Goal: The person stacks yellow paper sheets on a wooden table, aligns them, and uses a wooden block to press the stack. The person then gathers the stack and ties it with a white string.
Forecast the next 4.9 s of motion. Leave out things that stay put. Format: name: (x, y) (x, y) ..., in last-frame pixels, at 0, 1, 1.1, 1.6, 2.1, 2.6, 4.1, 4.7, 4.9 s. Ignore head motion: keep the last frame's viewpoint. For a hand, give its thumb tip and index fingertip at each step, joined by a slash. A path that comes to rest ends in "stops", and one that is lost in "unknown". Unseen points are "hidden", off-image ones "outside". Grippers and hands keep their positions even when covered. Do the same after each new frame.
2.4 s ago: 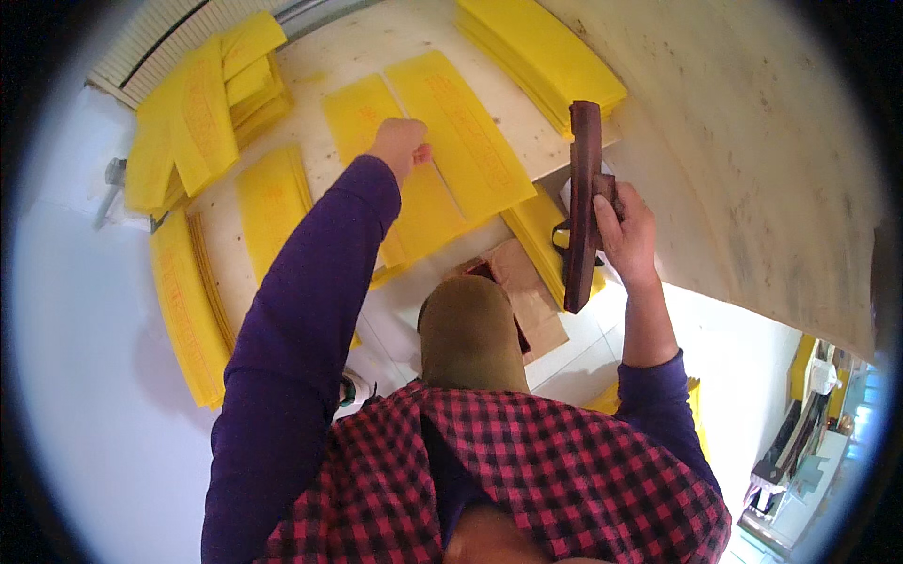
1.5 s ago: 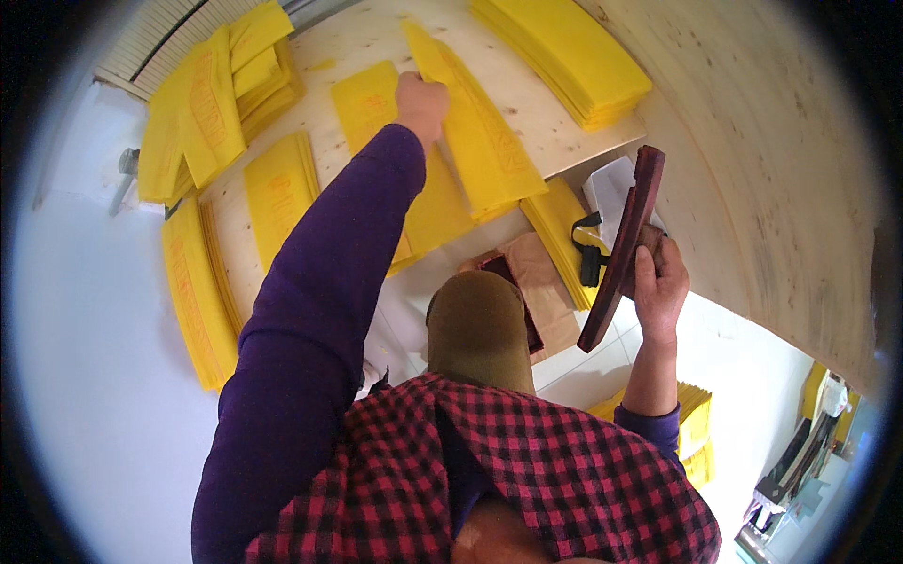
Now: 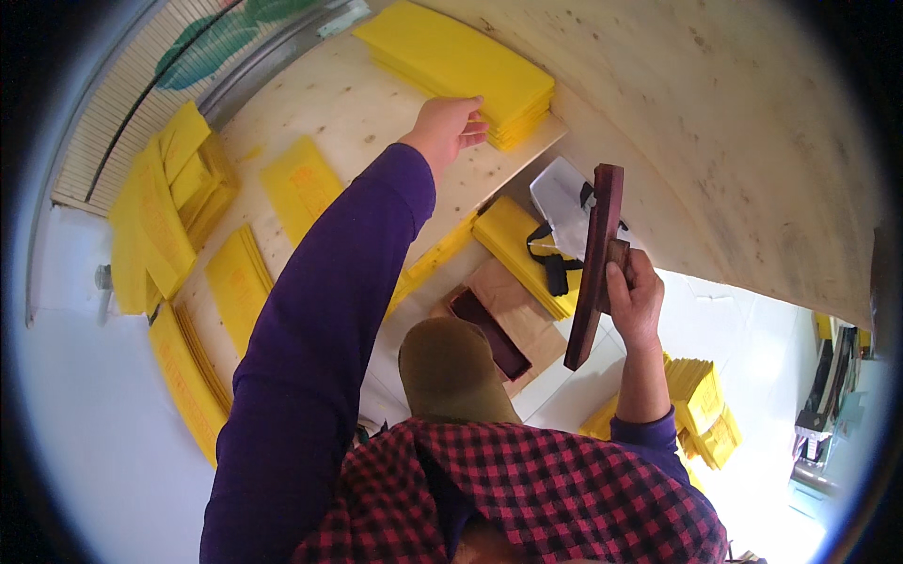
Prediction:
long dark wooden stamp block: (595, 265) (505, 329) (503, 331) (489, 332) (491, 329) hidden hidden hidden hidden
thin stack of stamped yellow paper: (241, 282) (241, 282) (241, 282) (241, 282) (241, 282) (279, 323) (216, 394) (196, 409) (194, 411)
left hand: (478, 98)/(477, 104) (185, 352)/(183, 335) (184, 364)/(183, 349) (229, 394)/(226, 384) (256, 406)/(250, 395) (295, 404)/(302, 395) (233, 468)/(225, 460) (224, 460)/(212, 455) (223, 471)/(210, 467)
right hand: (614, 266)/(617, 258) (503, 317)/(510, 308) (499, 321)/(506, 312) (496, 331)/(498, 330) (491, 296)/(500, 296) (428, 289)/(431, 290) (203, 377)/(204, 371) (199, 350)/(203, 333) (216, 291)/(222, 284)

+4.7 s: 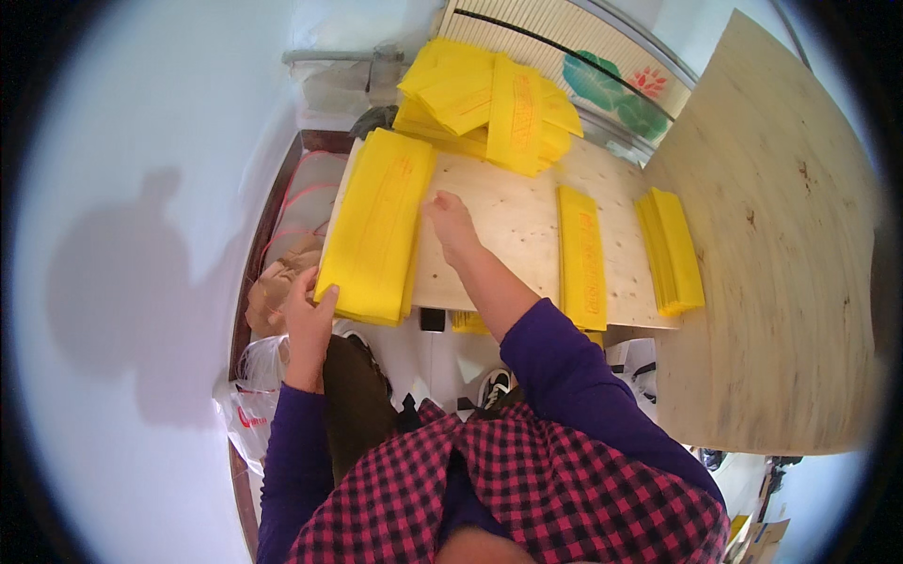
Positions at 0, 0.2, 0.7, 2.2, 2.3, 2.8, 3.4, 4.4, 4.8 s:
thin stack of stamped yellow paper: (581, 257) (581, 257) (575, 258) (498, 290) (478, 272) (365, 228) (397, 213) stops
left hand: (331, 287)/(317, 268) (313, 292)/(297, 272) (301, 318)/(293, 301) (458, 350)/(462, 324) (423, 348)/(425, 320) (310, 296)/(304, 276) (320, 298)/(306, 266) (454, 266)/(452, 238) (449, 270)/(447, 246)
right hand: (430, 202)/(433, 198) (491, 197)/(487, 198) (590, 239)/(591, 243) (540, 268)/(526, 258) (528, 250)/(514, 236) (434, 216)/(436, 212) (683, 293)/(686, 297) (695, 299)/(678, 301) (688, 293)/(675, 299)

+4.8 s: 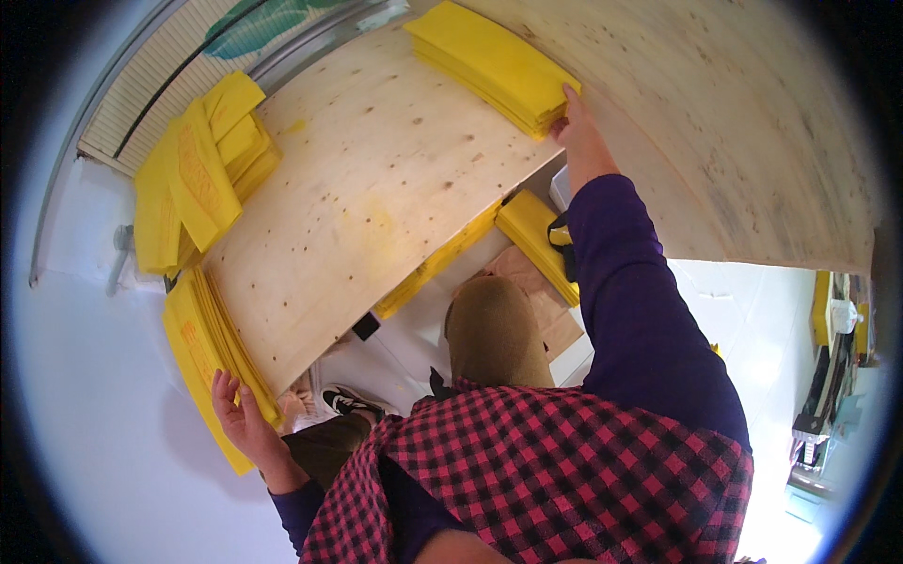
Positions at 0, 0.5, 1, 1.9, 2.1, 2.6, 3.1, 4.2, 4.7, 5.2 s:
thick stack of yellow paper: (494, 65) (494, 65) (494, 65) (494, 65) (494, 65) (486, 70) (483, 64) (483, 95) (475, 210) (464, 225)
left hand: (243, 389)/(228, 373) (244, 390)/(230, 374) (244, 395)/(232, 381) (248, 394)/(236, 380) (249, 396)/(236, 382) (253, 395)/(241, 381) (257, 396)/(246, 383) (277, 382)/(262, 364) (420, 232)/(445, 240) (431, 240)/(452, 234)
right hand: (565, 81)/(561, 99) (557, 85)/(558, 98) (558, 81)/(554, 96) (563, 75)/(552, 91) (564, 74)/(551, 91) (563, 75)/(546, 87) (542, 78)/(543, 88) (535, 130)/(540, 136) (539, 269)/(528, 260) (536, 309)/(511, 297)

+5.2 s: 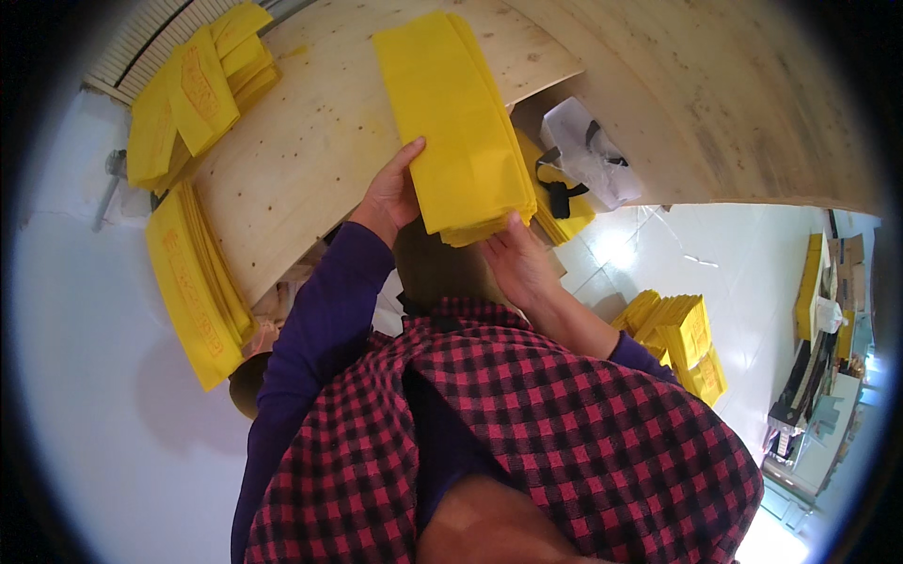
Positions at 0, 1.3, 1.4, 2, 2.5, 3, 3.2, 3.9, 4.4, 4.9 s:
thick stack of yellow paper: (454, 124) (453, 134) (435, 145) (380, 187) (391, 173) (393, 172) (396, 165) (394, 167) (403, 173) (386, 130)
left hand: (421, 137)/(441, 138) (465, 156)/(416, 143) (463, 176)/(414, 160) (413, 207)/(390, 199) (439, 186)/(398, 193) (433, 212)/(391, 207) (360, 239)/(359, 230) (259, 125)/(293, 125) (267, 152)/(295, 142) (290, 214)/(306, 195)
right hand: (520, 209)/(496, 204) (496, 106)/(463, 118) (475, 111)/(445, 125) (421, 120)/(413, 159) (574, 162)/(509, 156) (555, 161)/(508, 156) (553, 168)/(508, 161) (542, 228)/(498, 197) (539, 182)/(502, 165) (490, 30)/(448, 39)

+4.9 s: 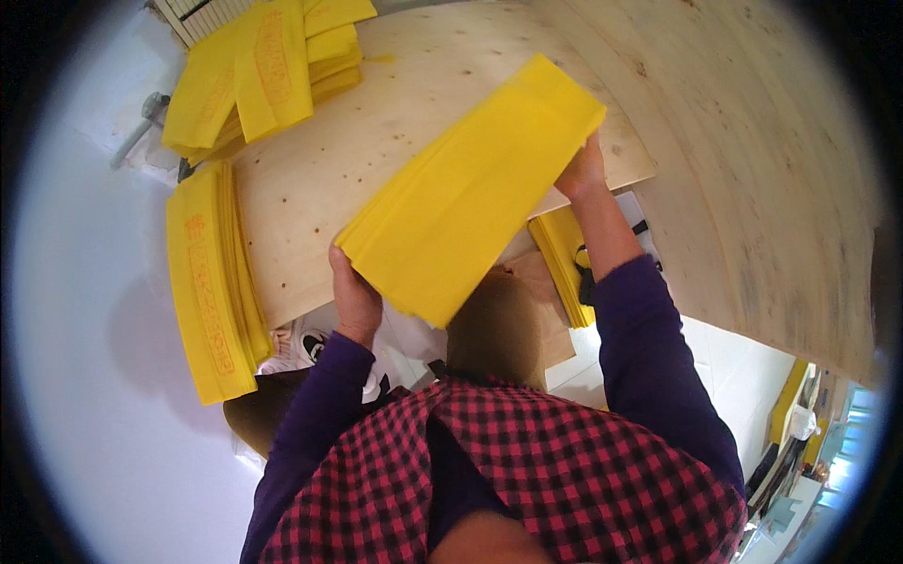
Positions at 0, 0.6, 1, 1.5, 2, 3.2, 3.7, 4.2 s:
single yellow paper sheet: hidden hidden hidden hidden hidden (482, 141) (372, 216) (380, 219)
thick stack of yellow paper: (468, 190) (472, 153) (484, 152) (503, 130) stops
left hand: (342, 248)/(361, 229) (341, 205)/(368, 189) (401, 173)/(429, 161) (438, 156)/(451, 142) (457, 160)/(464, 146) (459, 189)/(464, 190) (357, 277)/(366, 276) (362, 285)/(376, 282)
right hand: (596, 118)/(550, 109) (533, 76)/(494, 88) (544, 122)/(497, 125) (558, 97)/(512, 97) (585, 130)/(534, 128) (523, 174)/(519, 167) (416, 252)/(418, 244) (501, 234)/(503, 221)

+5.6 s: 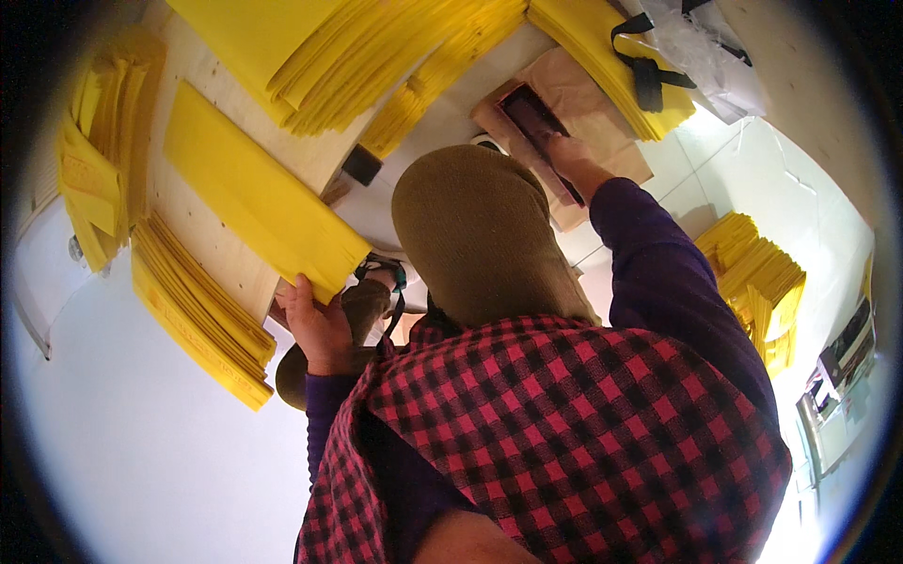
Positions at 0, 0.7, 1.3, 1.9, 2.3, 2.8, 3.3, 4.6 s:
long dark wooden stamp block: (547, 141) (552, 142) (736, 101) (206, 252) (258, 196) (269, 179) (279, 173) (258, 252)
single yellow paper sheet: (262, 190) (268, 196) (265, 194) (259, 207) (261, 201) (263, 203) (265, 192) (229, 363)
left hand: (296, 278)/(299, 257) (305, 281)/(308, 263) (318, 265)/(323, 251) (320, 264)/(340, 245) (332, 253)/(348, 237) (334, 253)/(349, 236) (326, 242)/(342, 228) (194, 375)/(188, 355)
right hand: (552, 143)/(558, 150) (559, 141)/(563, 138) (744, 126)/(752, 126) (173, 275)/(186, 208) (231, 207)/(245, 163) (241, 188)/(256, 150) (252, 180)/(266, 146) (239, 250)/(280, 238)

